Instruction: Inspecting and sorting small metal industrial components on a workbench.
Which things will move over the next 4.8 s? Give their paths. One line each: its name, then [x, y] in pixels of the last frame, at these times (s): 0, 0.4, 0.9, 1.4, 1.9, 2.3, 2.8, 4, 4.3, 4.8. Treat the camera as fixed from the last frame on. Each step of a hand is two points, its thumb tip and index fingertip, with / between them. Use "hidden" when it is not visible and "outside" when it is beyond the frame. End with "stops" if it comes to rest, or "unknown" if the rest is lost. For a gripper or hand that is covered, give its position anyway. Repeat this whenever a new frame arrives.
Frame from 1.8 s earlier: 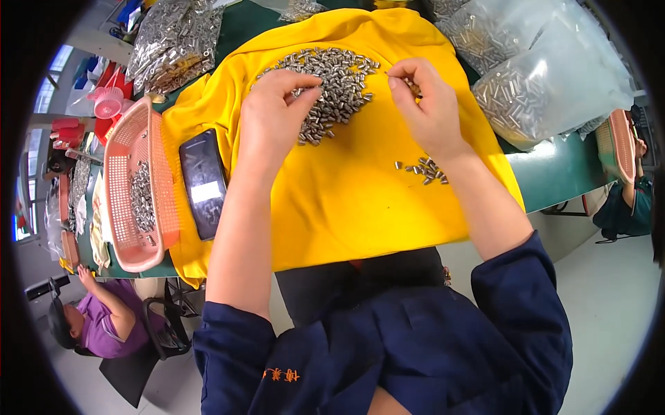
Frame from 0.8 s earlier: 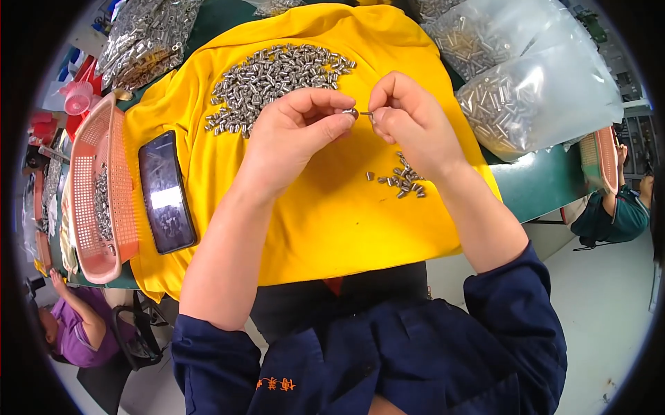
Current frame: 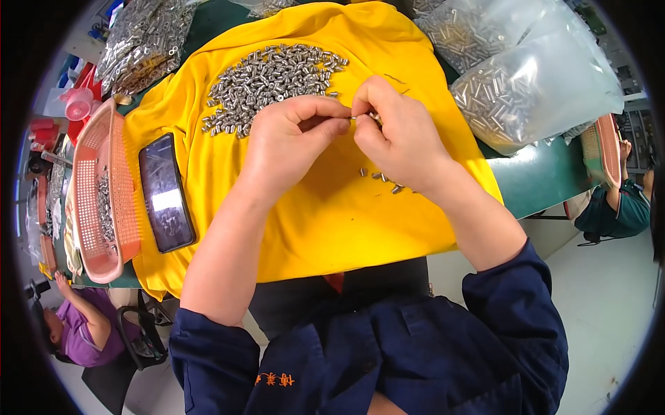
thin metal pin tool: [353, 117] [357, 103] [354, 110] [354, 116] [373, 87] [381, 73] [369, 77] [358, 109] [356, 109] [367, 94]
small steel sleeve: [347, 118] [337, 96] [342, 108] [349, 116] hidden hidden hidden hidden hidden hidden
small steel sleeve: hidden hidden hidden hidden hidden hidden hidden [349, 108] [348, 108] [336, 101]
left hand: [340, 122]/[344, 113] [325, 109]/[332, 100] [326, 107]/[334, 98] [340, 113]/[344, 106] [317, 95]/[317, 88] [358, 134]/[362, 122] [325, 86]/[321, 84] [342, 112]/[345, 100] [346, 110]/[347, 102] [329, 108]/[335, 91]
right hand: [365, 116]/[364, 110] [370, 105]/[370, 100] [368, 109]/[366, 104] [365, 116]/[366, 110] [382, 89]/[379, 92] [392, 79]/[390, 77] [380, 81]/[380, 76] [369, 109]/[369, 104] [368, 107]/[368, 102] [379, 96]/[379, 93]

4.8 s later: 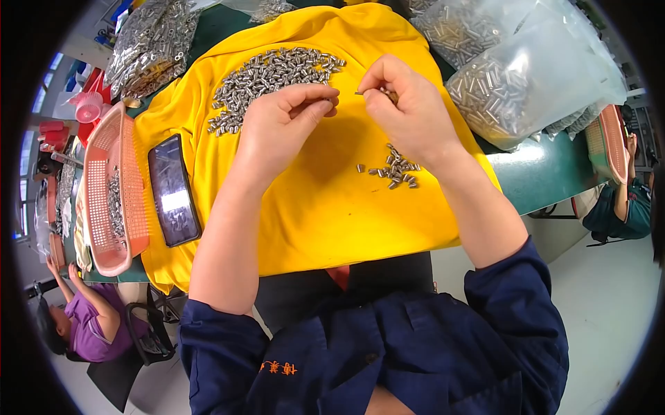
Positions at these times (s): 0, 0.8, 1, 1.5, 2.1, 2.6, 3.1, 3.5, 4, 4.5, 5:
thin metal pin tool: [359, 92] [354, 103] [353, 107] [377, 75] [364, 77] [363, 80] [359, 84] [353, 105] [351, 111] [361, 92] [352, 100]
small steel sleeve: [332, 101] [348, 105] [349, 107] [386, 159] hidden hidden hidden hidden hidden hidden hidden
small steel sleeve: hidden hidden hidden hidden hidden hidden [314, 96] [342, 107] [345, 113] [329, 101] [342, 103]
left hand: [326, 107]/[331, 91] [334, 105]/[339, 95] [338, 108]/[342, 97] [358, 154]/[371, 140] [306, 100]/[311, 89] [308, 102]/[313, 99] [315, 101]/[321, 93] [341, 115]/[341, 99] [340, 117]/[341, 106] [325, 107]/[326, 98] [330, 102]/[337, 92]
right hand: [371, 94]/[371, 92] [365, 103]/[361, 101] [364, 107]/[362, 102] [387, 77]/[385, 73] [376, 81]/[375, 77] [378, 81]/[375, 79] [374, 86]/[370, 84] [367, 105]/[364, 103] [364, 111]/[363, 104] [373, 93]/[372, 91] [366, 100]/[365, 96]

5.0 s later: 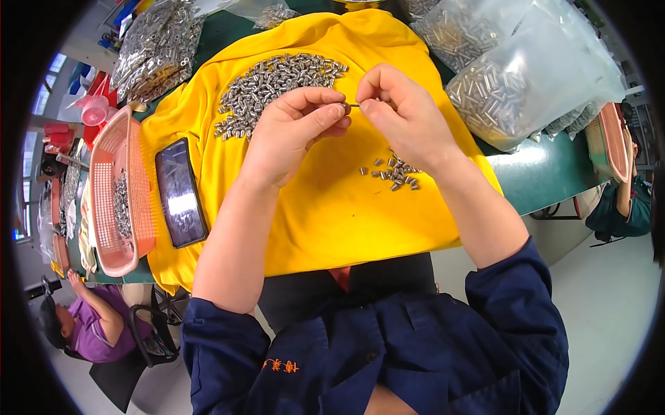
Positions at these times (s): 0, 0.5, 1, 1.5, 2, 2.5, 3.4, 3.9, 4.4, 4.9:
thin metal pin tool: [354, 105] [357, 109] [357, 107] [381, 80] [371, 85] [365, 93] [352, 118] [357, 105] [354, 109] [354, 112]
small steel sleeve: hidden hidden hidden hidden hidden [315, 115] [348, 120] [338, 110] [347, 111] [351, 113]
left hand: [334, 106]/[340, 97] [343, 112]/[346, 104] [338, 111]/[340, 103] [310, 122]/[315, 110] [305, 134]/[308, 123] [309, 124]/[314, 114] [343, 125]/[345, 115] [331, 115]/[335, 102] [333, 110]/[339, 99] [341, 113]/[345, 104]
right hand: [368, 105]/[367, 101] [368, 107]/[366, 104] [370, 102]/[366, 102] [390, 83]/[388, 79] [383, 88]/[382, 83] [377, 93]/[376, 88] [363, 118]/[363, 113] [369, 105]/[368, 101] [367, 109]/[366, 105] [367, 112]/[366, 107]

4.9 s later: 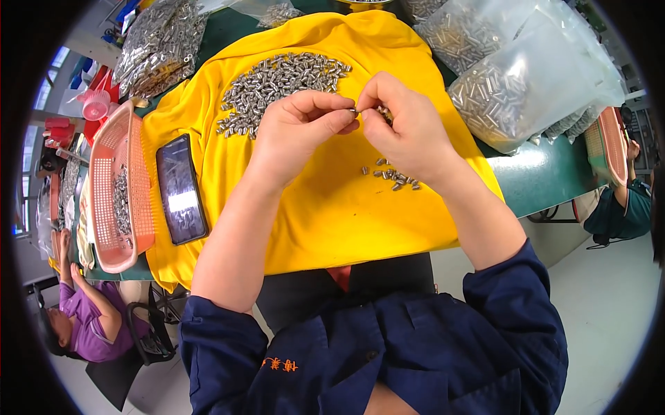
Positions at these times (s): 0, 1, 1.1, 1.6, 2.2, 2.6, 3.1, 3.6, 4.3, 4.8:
thin metal pin tool: [357, 111] [429, 74] [470, 113] [463, 174] [360, 153] [378, 116] [348, 92] [350, 103] [352, 118] [354, 105]
small steel sleeve: [353, 112] [392, 158] hidden hidden hidden hidden hidden hidden hidden hidden
small steel sleeve: hidden hidden hidden hidden hidden hidden hidden [326, 100] [348, 120] [330, 113]
left hand: [344, 112]/[348, 104] [382, 160]/[387, 148] [391, 169]/[399, 145] [426, 183]/[437, 152] [322, 107]/[328, 93] [313, 90]/[317, 86] [293, 81]/[302, 77] [317, 105]/[321, 93] [340, 121]/[342, 113] [327, 118]/[334, 106]
right hand: [370, 112]/[369, 107] [442, 78]/[442, 74] [479, 118]/[479, 114] [469, 179]/[471, 174] [370, 164]/[368, 157] [385, 123]/[383, 119] [356, 96]/[353, 91] [361, 101]/[357, 101] [362, 116]/[361, 114] [368, 105]/[365, 104]

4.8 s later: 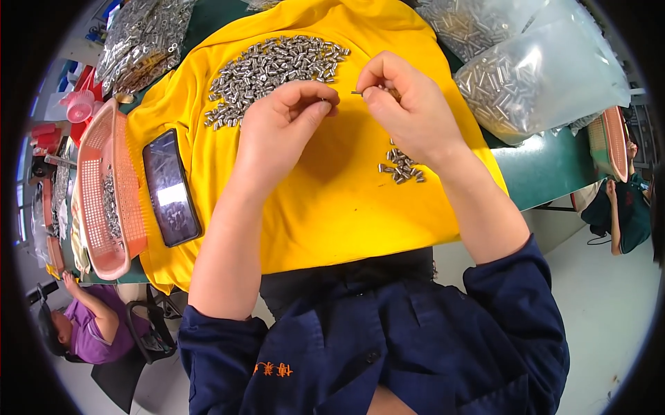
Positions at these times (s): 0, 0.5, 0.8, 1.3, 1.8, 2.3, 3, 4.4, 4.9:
thin metal pin tool: [356, 92] [353, 103] [351, 110] [386, 60] [374, 60] [361, 95] [370, 82] [387, 62] [380, 65]
small steel sleeve: [328, 101] [345, 103] [347, 111] [396, 152] hidden hidden hidden hidden hidden
small steel sleeve: hidden hidden hidden hidden hidden [350, 99] [323, 92] hidden hidden
left hand: [326, 106]/[333, 92] [332, 106]/[336, 93] [338, 109]/[340, 100] [377, 152]/[388, 139] [325, 79]/[329, 72] [339, 99]/[343, 88] [321, 99]/[328, 88] [345, 111]/[351, 101] [273, 128]/[268, 109]
right hand: [371, 93]/[368, 91] [366, 99]/[362, 97] [366, 107]/[362, 104] [398, 62]/[393, 58] [389, 66]/[385, 61] [375, 91]/[371, 91] [380, 81]/[375, 83] [391, 70]/[385, 71] [392, 68]/[387, 64]

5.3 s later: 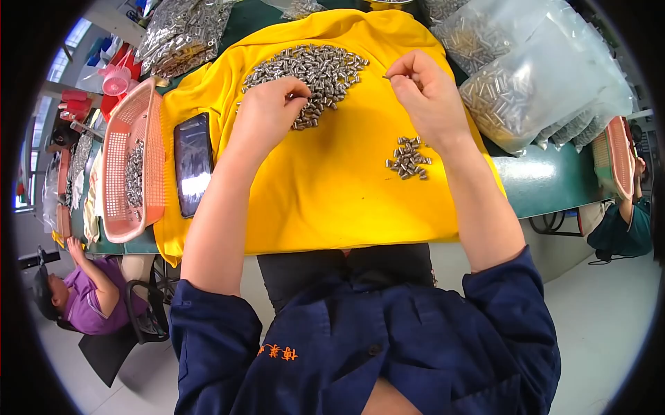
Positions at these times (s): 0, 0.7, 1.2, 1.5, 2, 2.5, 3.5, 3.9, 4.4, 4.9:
thin metal pin tool: [386, 76] [369, 95] [366, 106] [363, 110] [367, 98] [368, 101] [367, 103] [391, 74] [383, 76] [368, 103]
small steel sleeve: hidden [346, 97] [358, 108] [360, 110] [351, 102] [361, 105] [363, 105] hidden hidden hidden
left hand: [302, 100]/[303, 92] [338, 96]/[345, 87] [350, 109]/[354, 100] [353, 112]/[354, 105] [346, 107]/[351, 97] [347, 103]/[353, 96] [352, 102]/[353, 97] [370, 123]/[370, 114] [322, 117]/[323, 108] [349, 106]/[354, 97]
right hand: [395, 80]/[391, 77] [379, 95]/[376, 93] [375, 109]/[374, 104] [373, 110]/[373, 105] [379, 100]/[378, 96] [377, 102]/[376, 99] [375, 104]/[375, 100] [401, 77]/[397, 74] [392, 80]/[390, 77] [378, 101]/[376, 101]

